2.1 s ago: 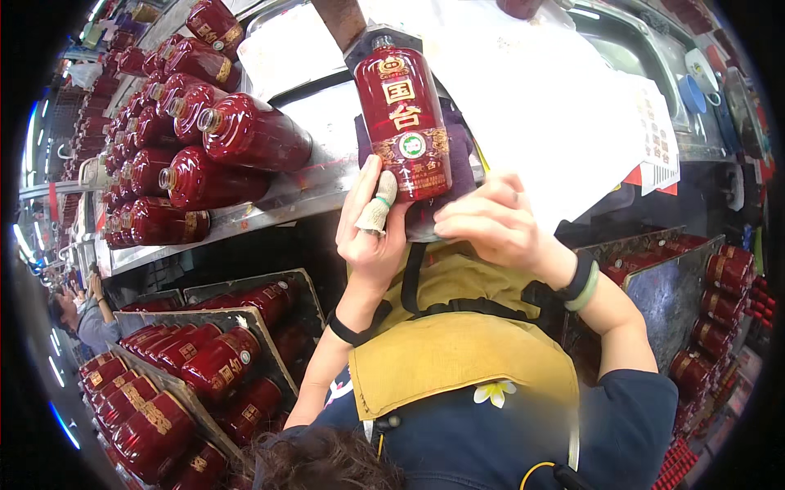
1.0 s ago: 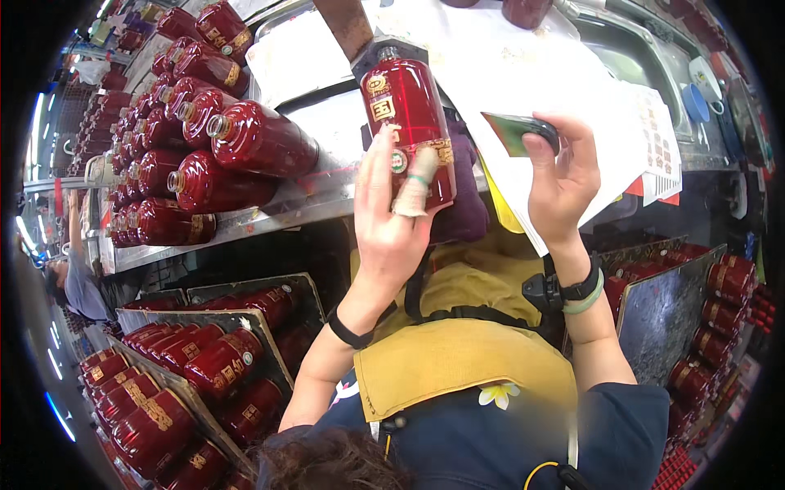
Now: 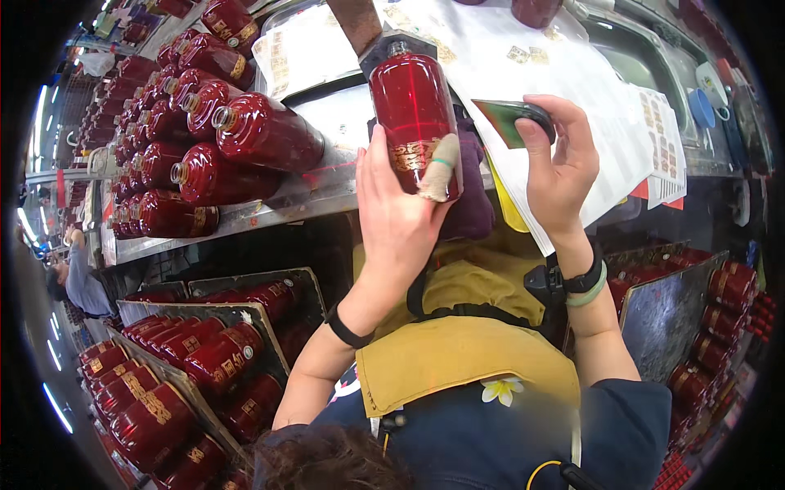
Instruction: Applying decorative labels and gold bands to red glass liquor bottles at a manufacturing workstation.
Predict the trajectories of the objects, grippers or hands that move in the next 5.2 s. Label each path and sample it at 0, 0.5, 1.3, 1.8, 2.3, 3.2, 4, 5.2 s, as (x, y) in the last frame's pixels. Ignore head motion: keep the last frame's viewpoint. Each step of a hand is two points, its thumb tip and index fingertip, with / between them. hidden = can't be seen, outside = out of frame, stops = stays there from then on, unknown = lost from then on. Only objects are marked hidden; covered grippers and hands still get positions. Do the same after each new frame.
dark green squeegee: (513, 122) (434, 109) (423, 118) (425, 160) (429, 183) (435, 223) (452, 155) hidden
left hand: (441, 194)/(451, 140) (433, 189)/(379, 125) (424, 194)/(378, 132) (432, 195)/(376, 135) (435, 195)/(380, 138) (423, 195)/(400, 153) (429, 199)/(396, 134) (444, 195)/(378, 121)
right hand: (517, 119)/(530, 101) (447, 115)/(439, 104) (448, 143)/(436, 137) (448, 155)/(435, 144) (432, 172)/(422, 161) (473, 224)/(456, 227) (478, 154)/(464, 137) (541, 57)/(538, 52)

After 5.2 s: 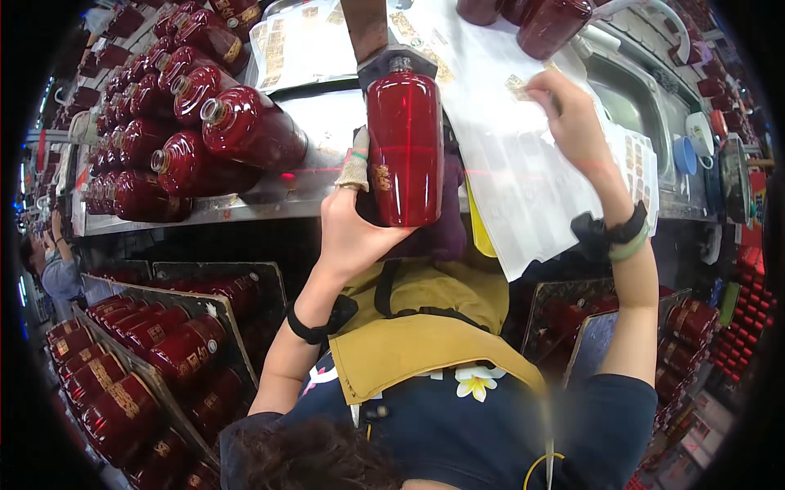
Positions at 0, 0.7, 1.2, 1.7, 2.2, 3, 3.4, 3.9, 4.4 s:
dark green squeegee: hidden (472, 87) (463, 117) (467, 124) (466, 125) (435, 190) (436, 188) (479, 145) (449, 104)
square gold character decal: (518, 87) (411, 130) (406, 131) stops
left hand: (421, 214)/(368, 132) (406, 130)/(379, 94) (390, 114)/(384, 93) (393, 114)/(384, 93) (393, 113)/(384, 93) (394, 126)/(374, 94) (395, 125)/(376, 92) (350, 108)/(356, 90) (417, 138)/(370, 91)
right hand: (539, 92)/(537, 86) (435, 95)/(435, 75) (414, 107)/(436, 95) (414, 120)/(439, 99) (415, 118)/(439, 97) (435, 167)/(437, 151) (432, 167)/(436, 150) (490, 127)/(483, 109) (455, 104)/(444, 77)

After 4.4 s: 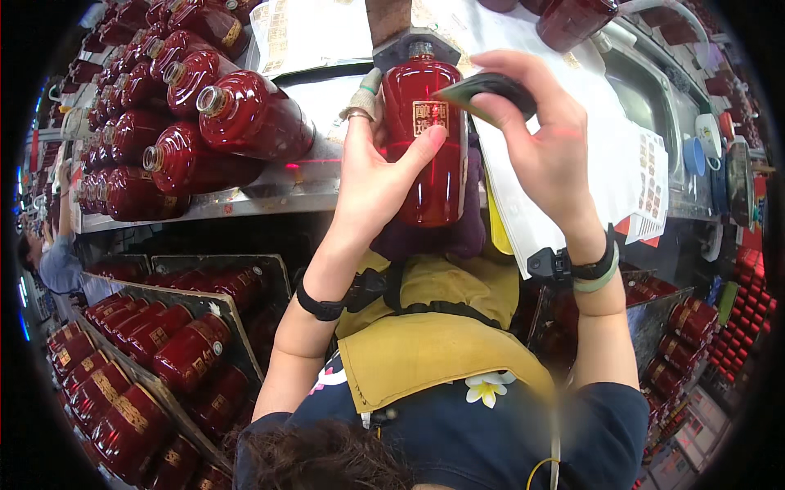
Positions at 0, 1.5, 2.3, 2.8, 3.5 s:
red glass bottle with gold band: (424, 141) (424, 141) (433, 145) (78, 94) (187, 116)
red glass bottle: (202, 159) (202, 159) (202, 159) (200, 156) (227, 220)
dark green squeegee: (482, 97) (432, 29) hidden hidden hidden
left hand: (443, 131)/(387, 77) (363, 106)/(401, 101) (450, 264)/(341, 70) (249, 153)/(172, 147) (254, 246)/(212, 187)
right hand: (488, 97)/(478, 67) (457, 29)/(452, 15) (466, 140)/(474, 119) unknown

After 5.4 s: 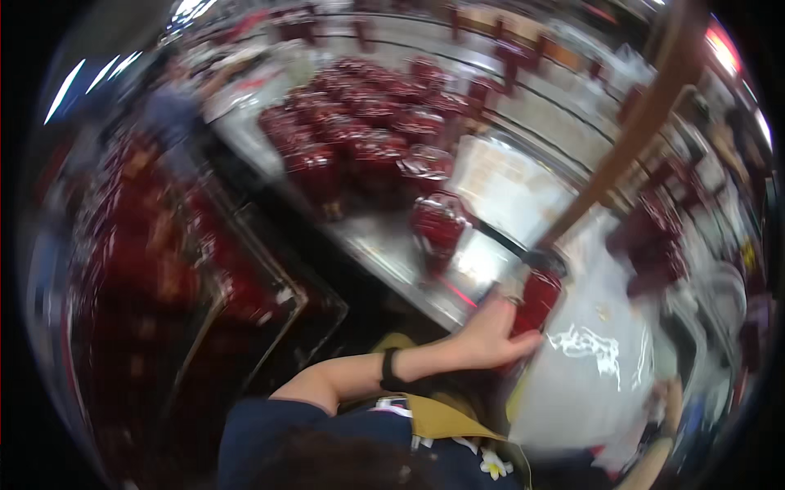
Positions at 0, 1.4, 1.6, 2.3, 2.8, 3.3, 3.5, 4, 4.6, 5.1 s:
red glass bottle: (530, 312) (532, 303) (533, 303) (538, 292) (538, 293) (535, 295) stops
long gold 国台 logo decal: hidden (599, 318) (595, 320) (589, 322) (585, 329) (581, 329) (579, 322) (587, 322) hidden hidden
left hand: (528, 336)/(522, 295) (534, 333)/(508, 296) (534, 333)/(507, 300) (538, 328)/(511, 293) (535, 324)/(512, 279) (536, 327)/(511, 284) (536, 327)/(512, 284) (538, 325)/(513, 288) (538, 313)/(513, 279) (536, 306)/(517, 270)
right hand: (648, 371)/(649, 364) (622, 319)/(620, 316) (615, 322)/(613, 317) (607, 322)/(605, 313) (605, 331)/(603, 322) (597, 327)/(598, 320) (599, 321)/(597, 317) (610, 323)/(608, 318) (668, 307)/(668, 302) (680, 314)/(681, 310)

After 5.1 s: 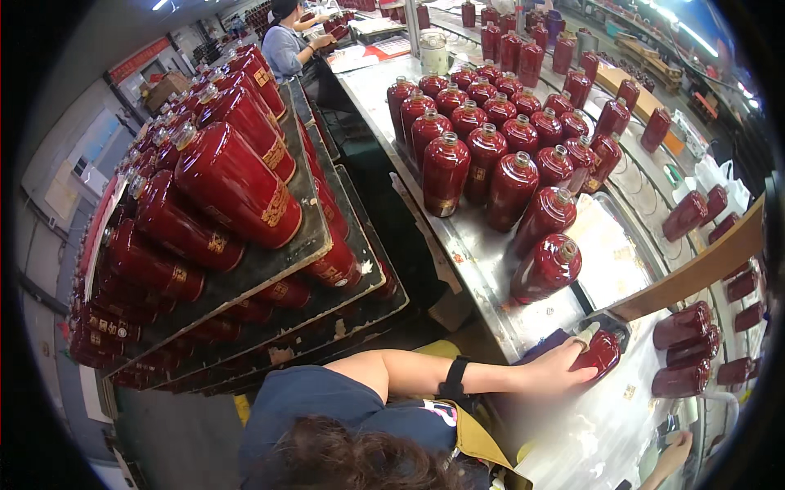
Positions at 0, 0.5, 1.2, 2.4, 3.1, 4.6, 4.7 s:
red glass bottle: (591, 360) (573, 373) (580, 375) stops
dark green squeegee: (653, 458) (647, 437) (622, 373) (618, 378) (620, 382) (625, 337) (615, 349)
long gold 国台 logo decal: hidden (643, 397) (599, 368) (592, 368) stops
right hand: (681, 439)/(683, 436) (656, 410)/(659, 404) (615, 364)/(622, 354) (606, 352)/(611, 350) (609, 356)/(614, 352) (628, 352)/(632, 334) (625, 353)/(629, 337)

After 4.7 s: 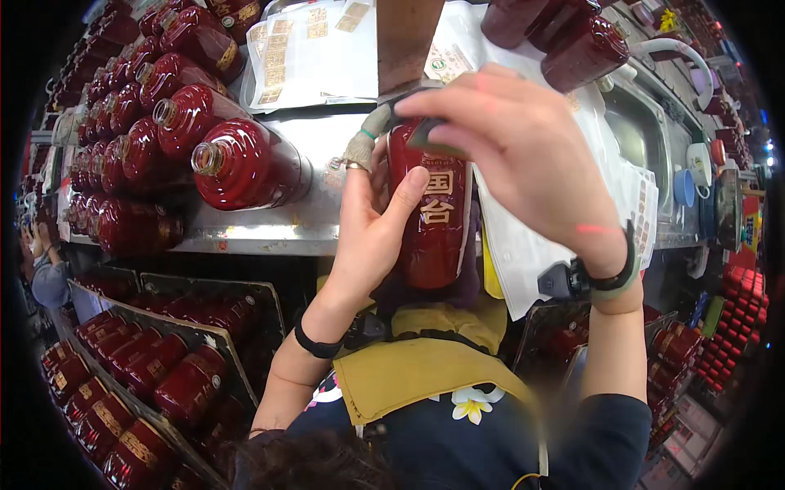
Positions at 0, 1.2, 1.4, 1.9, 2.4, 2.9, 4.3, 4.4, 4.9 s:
dark green squeegee: (434, 136) (444, 168) (409, 251) (528, 179) (395, 130) (441, 179) (515, 34) (530, 31) hidden
left hand: (422, 169)/(395, 130) (353, 175)/(376, 144) (338, 176)/(368, 141) (445, 197)/(432, 128) (309, 186)/(360, 114) (320, 186)/(379, 138) (333, 199)/(378, 133) (335, 197)/(380, 135) (335, 185)/(369, 140)
right hand: (457, 122)/(432, 102) (457, 219)/(443, 211) (457, 245)/(437, 244) (523, 183)/(534, 172) (425, 151)/(418, 136) (463, 211)/(454, 213) (513, 36)/(513, 18) (536, 13)/outside (486, 134)/(468, 113)

